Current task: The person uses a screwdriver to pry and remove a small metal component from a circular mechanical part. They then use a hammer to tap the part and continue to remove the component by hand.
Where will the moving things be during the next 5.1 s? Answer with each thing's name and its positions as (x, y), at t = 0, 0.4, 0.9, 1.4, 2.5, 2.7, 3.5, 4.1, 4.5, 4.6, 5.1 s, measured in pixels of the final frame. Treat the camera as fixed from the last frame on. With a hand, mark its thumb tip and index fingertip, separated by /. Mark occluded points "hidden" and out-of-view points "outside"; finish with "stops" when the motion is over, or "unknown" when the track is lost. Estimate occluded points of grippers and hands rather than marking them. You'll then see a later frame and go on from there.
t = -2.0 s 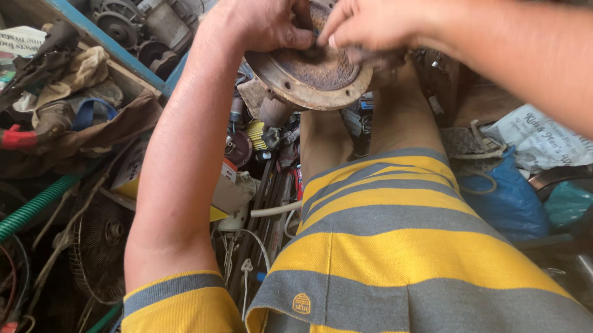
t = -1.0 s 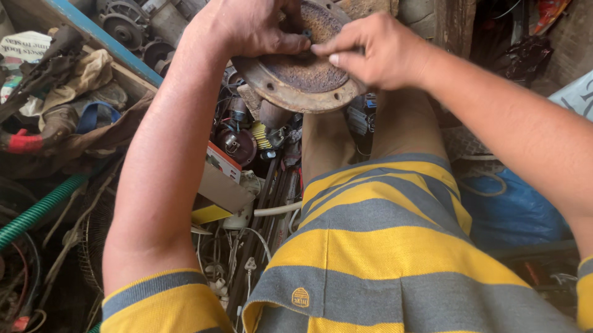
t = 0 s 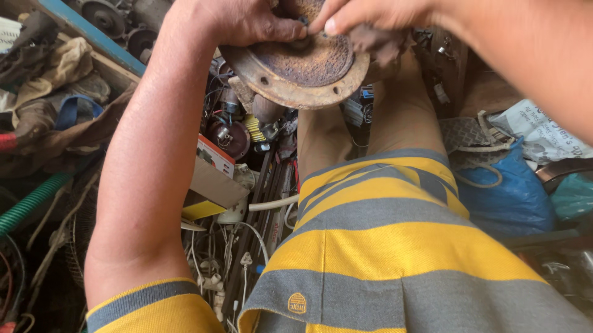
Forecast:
rusty circular pump flange with rotor shaft: (298, 51) (296, 49) (294, 51) (295, 50) (287, 54) (289, 58) (294, 51) (284, 47) (272, 42) (273, 40) (281, 37)
small brass spring seal: (300, 40) (299, 38) (297, 39) (299, 39) (292, 42) (296, 46) (314, 47) (305, 41) (282, 33) (284, 34) (292, 32)
thin metal prying tool: hidden hidden hidden hidden (299, 46) (302, 48) (323, 54) (316, 46) (297, 36) (299, 36) (311, 31)
dirty brown rag: (378, 43) (377, 46) (376, 51) (362, 76) (340, 93) (341, 99) hidden hidden hidden hidden hidden
left hand: (303, 37)/(300, 16) (298, 33)/(297, 12) (300, 35)/(286, 21) (301, 33)/(298, 21) (282, 54)/(295, 18) (287, 58)/(292, 21) (289, 103)/(282, 66) (290, 93)/(286, 79) (297, 80)/(261, 67) (299, 78)/(256, 68) (307, 85)/(287, 61)
right hand: (332, 32)/(316, 31) (332, 60)/(317, 50) (334, 37)/(317, 36) (324, 42)/(314, 35) (312, 48)/(309, 40) (312, 52)/(323, 47) (337, 61)/(336, 54) (328, 48)/(324, 38) (310, 46)/(310, 33) (310, 43)/(309, 29) (323, 38)/(322, 31)

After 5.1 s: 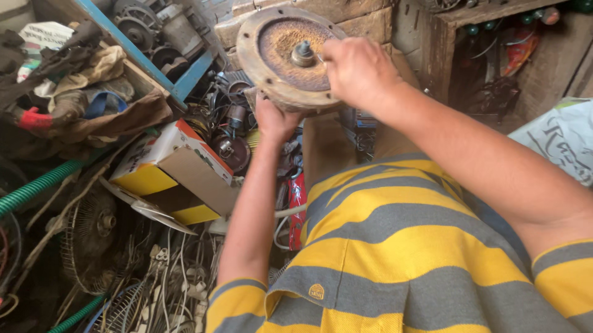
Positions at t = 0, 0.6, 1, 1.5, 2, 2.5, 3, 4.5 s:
rusty circular pump flange with rotor shaft: (293, 62) (319, 65) (316, 69) (313, 69) (309, 71) (300, 70) (298, 74) (317, 62)
small brass spring seal: (303, 56) (322, 64) (322, 62) (324, 56) (325, 57) (322, 57) (319, 54) (320, 51)
thin metal prying tool: (319, 57) (358, 66) (336, 67) hidden hidden hidden hidden hidden
dirty brown rag: hidden hidden hidden (371, 90) (357, 105) hidden hidden hidden
left hand: (311, 103)/(296, 82) (310, 106)/(289, 79) (312, 99)/(293, 67) (320, 96)/(298, 64) (313, 93)/(293, 61) (316, 92)/(294, 65) (313, 86)/(285, 69) (311, 93)/(286, 61)
right hand: (328, 64)/(327, 58) (357, 70)/(352, 61) (346, 68)/(339, 61) (341, 60)/(336, 57) (342, 69)/(335, 59) (335, 68)/(330, 57) (332, 60)/(328, 49) outside

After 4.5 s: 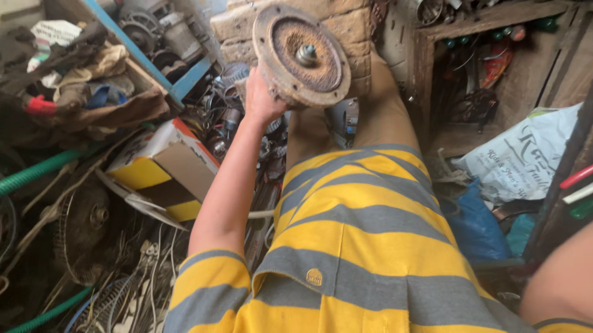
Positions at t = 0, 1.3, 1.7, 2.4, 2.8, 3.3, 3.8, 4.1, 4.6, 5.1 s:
rusty circular pump flange with rotor shaft: (298, 60) (297, 52) (303, 57) (298, 71) (296, 76) stops
small brass spring seal: (307, 56) (295, 40) (334, 58) (427, 99) (432, 92) (424, 156) (438, 201) (435, 207) (432, 194) (453, 222)
small gray sealing ring: hidden hidden hidden hidden hidden hidden hidden hidden (472, 218) (489, 237)
left hand: (298, 95)/(276, 64) (283, 81)/(272, 54) (287, 83)/(272, 51) (277, 63)/(271, 31) (244, 38)/(235, 23) (372, 188)/(373, 146) (422, 233)/(443, 188) (418, 233)/(442, 199) (418, 211)/(439, 178) (436, 232)/(459, 212)
right hand: (546, 43)/(567, 36) (315, 5)/outside (384, 55)/(378, 51) (439, 101)/(432, 101) (440, 101)/(429, 96) (427, 175)/(425, 157) (462, 214)/(442, 193) (448, 224)/(449, 200) (444, 222)/(459, 211) (463, 240)/(477, 233)

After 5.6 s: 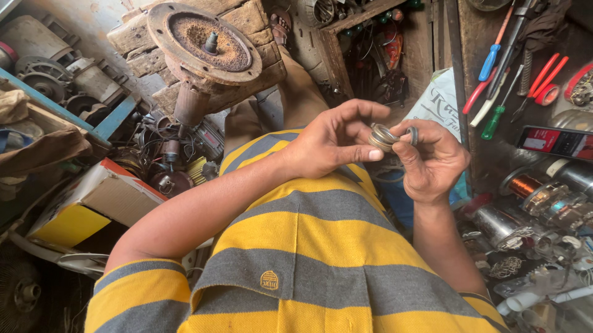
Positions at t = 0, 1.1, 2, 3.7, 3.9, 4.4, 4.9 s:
rusty circular pump flange with rotor shaft: (203, 50) (203, 50) (203, 50) (205, 64) (204, 74) (200, 93) (199, 93)
small brass spring seal: (384, 138) (383, 183) (384, 150) hidden hidden hidden hidden
small gray sealing ring: (412, 136) (407, 188) (409, 146) hidden hidden (199, 49) (198, 48)
left hand: (375, 155)/(386, 123) (369, 198)/(373, 174) (372, 155)/(378, 144) (207, 103)/(184, 89) (196, 100)/(173, 89) (187, 126)/(182, 116) (180, 120)/(174, 107)
right hand: (398, 142)/(404, 135) (385, 187)/(398, 178) (393, 163)/(398, 146) unknown

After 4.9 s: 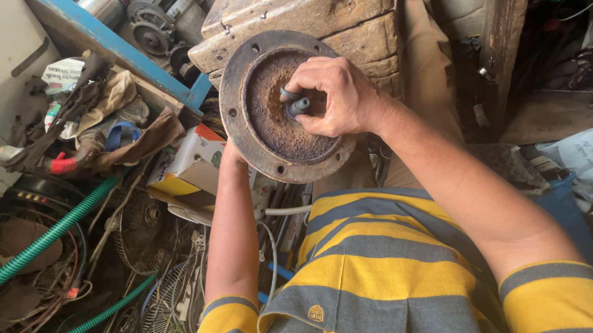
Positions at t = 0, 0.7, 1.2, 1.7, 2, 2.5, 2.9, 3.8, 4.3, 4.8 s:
rusty circular pump flange with rotor shaft: (288, 106) (296, 90) (305, 87) (326, 72) (325, 68) (305, 68) (328, 60) (262, 21) (256, 27) (245, 25)
small gray sealing ring: (288, 94) (297, 84) (309, 73) hidden hidden hidden hidden hidden hidden hidden
left hand: (266, 120)/(262, 99) (286, 129)/(273, 94) (307, 118)/(282, 95) (313, 103)/(286, 80) (311, 117)/(266, 82) (246, 119)/(257, 100) (252, 95)/(268, 73) (232, 105)/(269, 96) (247, 87)/(256, 82) (220, 94)/(203, 84)
right hand: (300, 118)/(291, 98) (308, 111)/(301, 90) (327, 90)/(318, 77) (336, 64)/(326, 63) (425, 124)/(419, 112) outside outside outside outside outside

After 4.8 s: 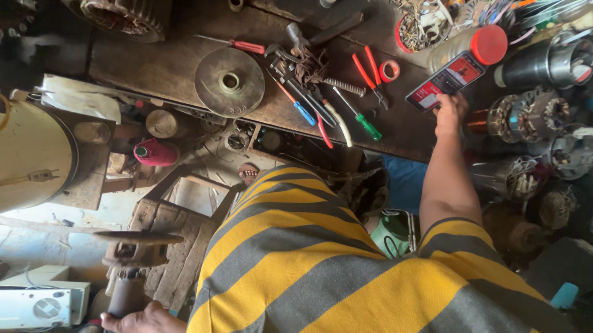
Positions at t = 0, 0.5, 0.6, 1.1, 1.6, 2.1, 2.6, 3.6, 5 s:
rusty circular pump flange with rotor shaft: (132, 264) (160, 237) (161, 238) (143, 257) (137, 258) (133, 259) (132, 261) (139, 263) (138, 262)
left hand: (121, 302)/(117, 309) (124, 250)/(99, 265) (140, 242)/(111, 254) (122, 262)/(89, 278) (115, 270)/(82, 283) (108, 274)/(74, 285) (90, 276)/(75, 282) (77, 292)/(81, 282) (72, 283)/(74, 283)
right hand: (438, 92)/(444, 88) (432, 99)/(436, 88) (430, 101)/(436, 88) (442, 82)/(433, 77) (447, 85)/(432, 82) (424, 105)/(427, 97) (432, 95)/(429, 94) (434, 80)/(439, 76) (431, 101)/(435, 95)

